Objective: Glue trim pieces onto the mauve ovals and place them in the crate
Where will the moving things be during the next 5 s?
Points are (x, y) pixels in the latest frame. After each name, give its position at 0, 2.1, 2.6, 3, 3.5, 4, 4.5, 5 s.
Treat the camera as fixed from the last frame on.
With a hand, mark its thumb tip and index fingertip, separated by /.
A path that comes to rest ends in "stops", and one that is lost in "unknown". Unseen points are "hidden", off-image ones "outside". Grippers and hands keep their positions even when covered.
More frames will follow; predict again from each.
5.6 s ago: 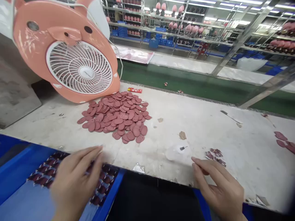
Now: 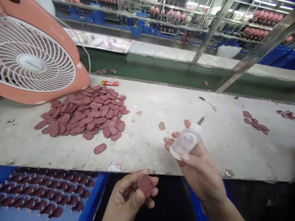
mauve oval base: hidden hidden hidden hidden (160, 193) (159, 195) (158, 195) (157, 198)
clear plastic glue bottle: (186, 141) (152, 133) stops
small red-and-white trim figure: hidden hidden (200, 135) (199, 166) (170, 189) (167, 195) (165, 197) (162, 201)
small red-and-white trim figure: hidden (172, 109) (175, 124) stops
right hand: (183, 148)/(187, 124) (169, 109)/(170, 107) (197, 134)/(198, 134) (198, 167)/(193, 158) (172, 200)/(168, 183) (170, 204)/(162, 196) (169, 202)/(161, 198) (168, 205)/(158, 202)

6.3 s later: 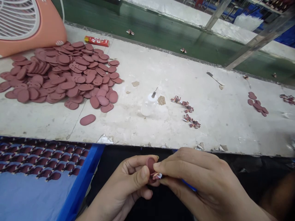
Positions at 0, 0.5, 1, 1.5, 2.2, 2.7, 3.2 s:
mauve oval base: (151, 169) (150, 170) (147, 172) (146, 163) (132, 143) (24, 195) (59, 181)
small red-and-white trim figure: (157, 176) (155, 172) (153, 168) (152, 165) (122, 154) (32, 191) (50, 183)

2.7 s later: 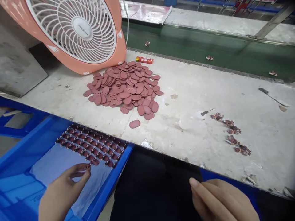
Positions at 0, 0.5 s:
mauve oval base: (83, 168) (99, 166)
small red-and-white trim figure: (87, 168) (94, 165)
left hand: (89, 168)/(88, 167) (97, 168)/(97, 169)
right hand: (193, 187)/(190, 184) (194, 178)/(193, 173)

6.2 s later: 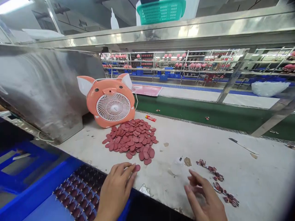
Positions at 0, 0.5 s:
mauve oval base: (136, 168) (160, 186)
clear plastic glue bottle: (177, 167) (193, 177)
left hand: (134, 174)/(136, 167) (158, 177)/(160, 195)
right hand: (185, 182)/(188, 166) (183, 173)/(183, 172)

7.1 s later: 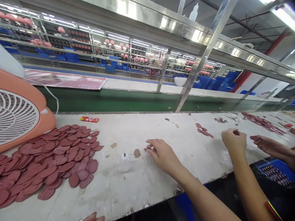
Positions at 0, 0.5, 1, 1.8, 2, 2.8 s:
small red-and-white trim figure: (150, 148) (155, 151) (152, 202) outside outside outside
right hand: (144, 153)/(144, 144) (156, 147)/(152, 146) (154, 204)/(149, 196) outside outside outside

